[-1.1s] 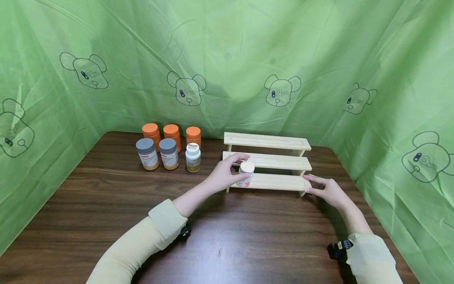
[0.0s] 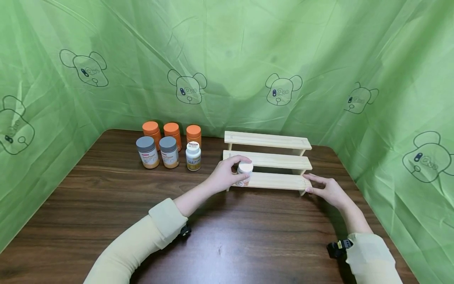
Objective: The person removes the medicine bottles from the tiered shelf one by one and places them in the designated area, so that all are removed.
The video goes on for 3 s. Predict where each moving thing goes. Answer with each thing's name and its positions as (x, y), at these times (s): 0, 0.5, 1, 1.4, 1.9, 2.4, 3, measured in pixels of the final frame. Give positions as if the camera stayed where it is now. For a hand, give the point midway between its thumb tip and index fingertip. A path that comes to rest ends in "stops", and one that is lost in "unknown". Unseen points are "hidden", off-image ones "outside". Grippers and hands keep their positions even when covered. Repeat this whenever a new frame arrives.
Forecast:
small white medicine bottle with orange-accented label: (243, 174) (236, 174) (223, 174) (209, 171) (197, 173) (191, 176) hidden
left hand: (249, 170) (241, 170) (227, 168) (211, 166) (198, 169) (191, 172) unknown

